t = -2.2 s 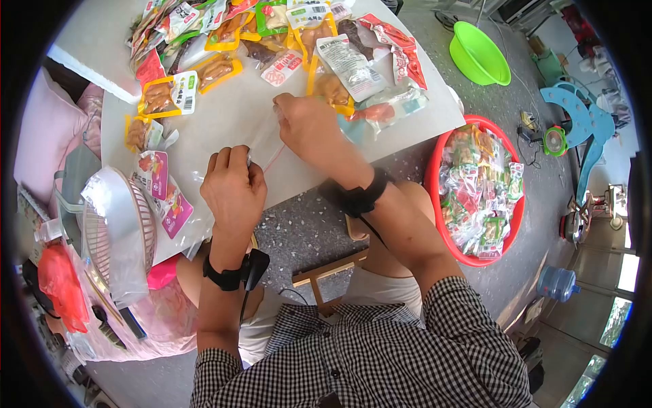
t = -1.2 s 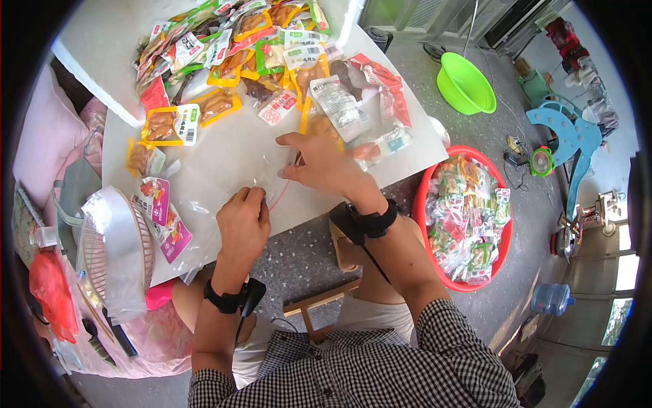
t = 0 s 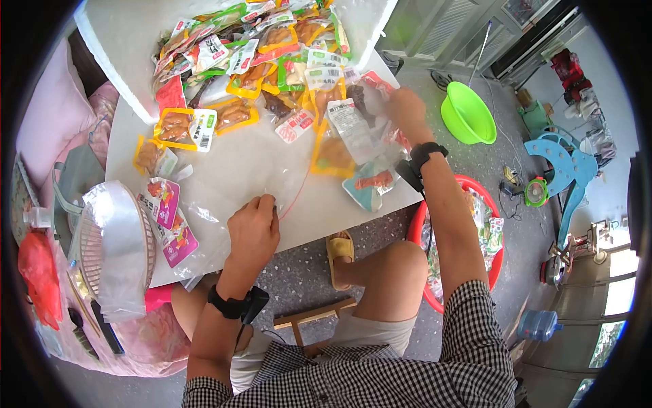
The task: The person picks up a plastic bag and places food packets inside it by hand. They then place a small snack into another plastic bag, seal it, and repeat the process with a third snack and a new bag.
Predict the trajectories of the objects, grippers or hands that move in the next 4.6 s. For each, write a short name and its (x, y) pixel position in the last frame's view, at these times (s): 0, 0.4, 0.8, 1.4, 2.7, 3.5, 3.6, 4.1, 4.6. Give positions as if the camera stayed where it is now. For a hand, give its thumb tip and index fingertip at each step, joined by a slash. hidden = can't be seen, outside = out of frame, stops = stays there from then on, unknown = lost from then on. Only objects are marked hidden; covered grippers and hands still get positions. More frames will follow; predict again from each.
clear zip bag: (253, 175) (248, 178) (243, 179) (252, 182) (254, 182) (244, 192) (242, 192) (231, 194) (237, 180)
red snack packet: (381, 88) (392, 82) (313, 224) (261, 173) (262, 173) (248, 178) (243, 175) (217, 188) (224, 180)
red snack packet: (397, 135) (397, 135) (397, 135) (397, 135) (427, 119) (310, 217) (291, 215) (241, 189) (252, 179)
left hand: (271, 211)/(270, 206) (268, 209)/(265, 205) (266, 209)/(263, 204) (277, 223)/(283, 202) (280, 220)/(283, 206) (276, 226)/(278, 207) (276, 229)/(281, 208) (280, 235)/(278, 210) (273, 226)/(272, 206)
right hand: (393, 102)/(393, 100) (414, 98)/(410, 102) (347, 218)/(345, 225) (317, 211)/(311, 199) (438, 124)/(433, 126) (337, 210)/(330, 209) (317, 210)/(309, 208) (285, 222)/(274, 207) (313, 205)/(303, 204)

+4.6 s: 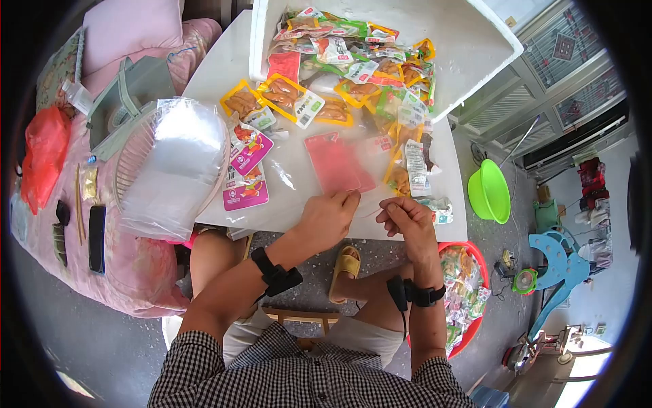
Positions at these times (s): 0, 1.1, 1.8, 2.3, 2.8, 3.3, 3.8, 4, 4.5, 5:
clear zip bag: (334, 163) (322, 169) (331, 168) (338, 170) (346, 172) (344, 175) (340, 171) (343, 170) (342, 169) (336, 164)
red snack packet: (348, 168) (335, 171) (343, 171) (355, 171) (367, 175) (365, 163) (366, 161) hidden hidden hidden
red snack packet: (284, 65) (283, 64) (319, 67) (404, 186) (382, 236) (369, 202) (358, 199) (359, 169) (358, 164) (349, 159)
left hand: (346, 213)/(355, 196) (344, 219)/(348, 207) (340, 216)/(348, 201) (345, 204)/(354, 195) (348, 191)/(351, 186) (352, 206)/(363, 194) (352, 206)/(363, 193) (350, 212)/(363, 196) (353, 209)/(365, 195) (345, 210)/(359, 192)
right hand: (392, 207)/(381, 204) (288, 71)/(300, 71) (318, 66)/(326, 74) (414, 192)/(411, 182) (396, 232)/(391, 226) (386, 200)/(384, 191) (378, 205)/(375, 206) (378, 193)/(373, 189) (370, 201)/(369, 188) (367, 199)/(362, 187)

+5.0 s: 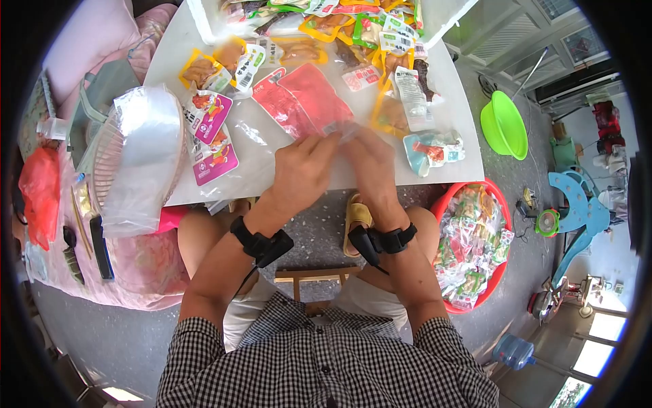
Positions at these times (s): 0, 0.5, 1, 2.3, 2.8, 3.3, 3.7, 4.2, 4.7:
clear zip bag: (305, 107) (311, 107) (315, 106) (336, 83) (313, 99) (322, 106) stops
red snack packet: (279, 103) (291, 108) (296, 116) hidden (283, 128) (292, 133) stops
red snack packet: (316, 98) (319, 97) (322, 94) hidden (318, 124) (327, 129) stops
left hand: (324, 159)/(337, 134) (306, 100)/(284, 74) (291, 75)/(271, 65) (303, 100)/(303, 88) (257, 75)/(254, 60) (293, 75)/(289, 62) (300, 76)/(296, 59) (301, 83)/(298, 72) (293, 84)/(283, 71)
right hand: (350, 141)/(343, 128) (350, 144)/(340, 128) (352, 142)/(342, 120) (378, 97)/(387, 62) (362, 72)/(354, 67) (357, 77)/(354, 62) (344, 77)/(341, 66) (339, 82)/(335, 72) (348, 73)/(336, 66)

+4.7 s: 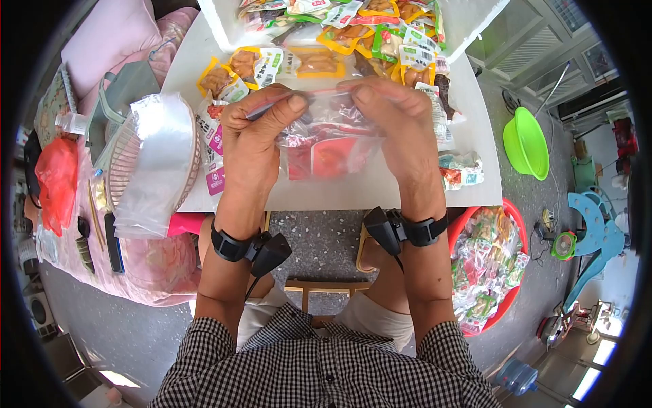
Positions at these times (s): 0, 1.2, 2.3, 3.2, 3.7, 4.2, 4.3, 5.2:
clear zip bag: (328, 133) (330, 139) (521, 321) hidden hidden hidden hidden hidden
red snack packet: (334, 156) (332, 159) (522, 317) hidden hidden hidden hidden hidden
clear zip bag: hidden hidden hidden hidden hidden (143, 157) (143, 157) (151, 134)
left hand: (298, 105)/(289, 91) (269, 85)/(271, 78) (375, 152)/(384, 139) (345, 159)/(348, 154) (289, 127)/(292, 140) (243, 123)/(263, 145) (238, 121)/(258, 139) (223, 120)/(237, 120)
right hand: (357, 94)/(345, 86) (350, 170)/(341, 158) (507, 311)/(510, 316) (526, 167)/(506, 156) (304, 54)/(296, 59) (182, 84)/(189, 86) (180, 82)/(188, 84) (189, 95)/(203, 97)

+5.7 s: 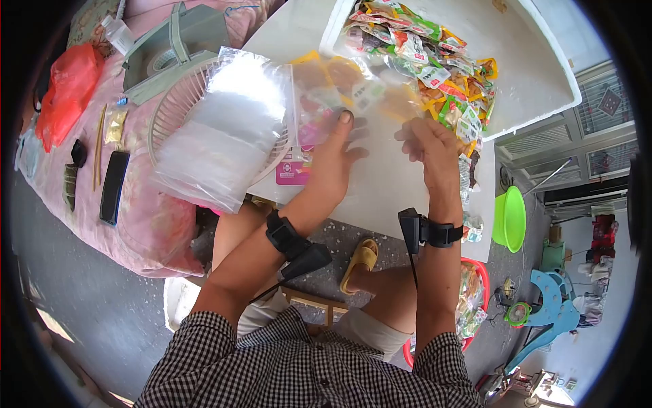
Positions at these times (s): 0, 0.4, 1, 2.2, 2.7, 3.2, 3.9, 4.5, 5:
clear zip bag: (351, 107) (424, 138) (465, 168) (467, 156) (463, 159) (453, 170) (429, 158) (391, 142) (401, 147)
yellow snack packet with white label: (354, 82) (354, 82) (354, 82) (354, 82) (354, 82) (354, 82) (354, 82) (354, 82) (416, 136)
left hand: (343, 113)/(354, 112) (396, 165)/(417, 134) (416, 207)/(417, 187) (408, 190)/(403, 187) (407, 196)/(402, 192) (401, 172)/(405, 169) (388, 190)/(403, 175) (381, 190)/(386, 183) (386, 180)/(387, 171)
right hand: (416, 122)/(406, 129) (445, 166)/(430, 159) (425, 179)/(419, 191) (417, 180)/(409, 180) (416, 185)/(409, 187) (419, 192)/(414, 188) (433, 187)/(430, 168) (384, 86)/(388, 92) (448, 140)/(440, 130)

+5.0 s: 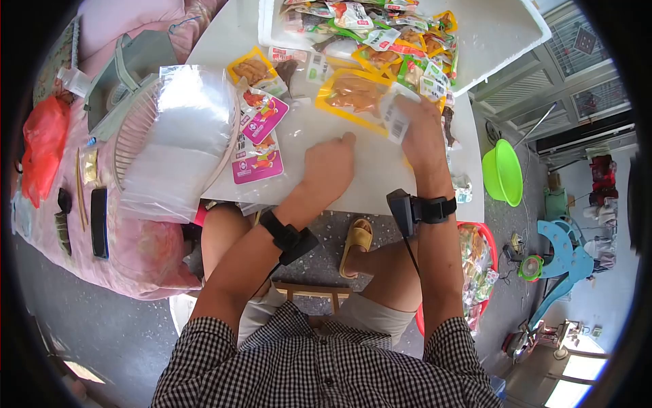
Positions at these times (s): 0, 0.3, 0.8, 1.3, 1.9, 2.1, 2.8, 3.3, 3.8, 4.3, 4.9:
clear zip bag: (351, 117) (377, 136) (379, 135) (368, 129) (347, 127) (327, 123) (355, 127) (373, 134) (359, 129) (352, 122) (357, 130)
yellow snack packet with white label: (365, 102) (401, 206) (399, 165) (367, 125) (352, 121) (354, 120) (360, 118) (375, 126) (366, 109) (368, 112) (374, 120)
yellow snack packet with white label: (257, 72) (257, 72) (257, 72) (257, 72) (257, 72) (257, 72) (394, 91) (400, 207) (367, 139) (351, 121) (349, 124)
left hand: (348, 156)/(347, 146) (353, 151)/(351, 141) (374, 170)/(383, 157) (375, 189)/(389, 176) (358, 185)/(366, 180) (352, 189)/(358, 186) (354, 175)/(358, 170) (369, 166)/(373, 156) (364, 169)/(369, 156) (360, 172)/(367, 154) (358, 173)/(356, 173)
right hand: (400, 98)/(391, 90) (433, 199)/(424, 187) (423, 176)/(415, 165) (399, 164)/(391, 160) (296, 65)/(297, 70) (261, 57)/(274, 55) (409, 82)/(397, 92) (421, 196)/(413, 202) (398, 175)/(390, 169) (365, 149)/(361, 156) (443, 152)/(460, 143)

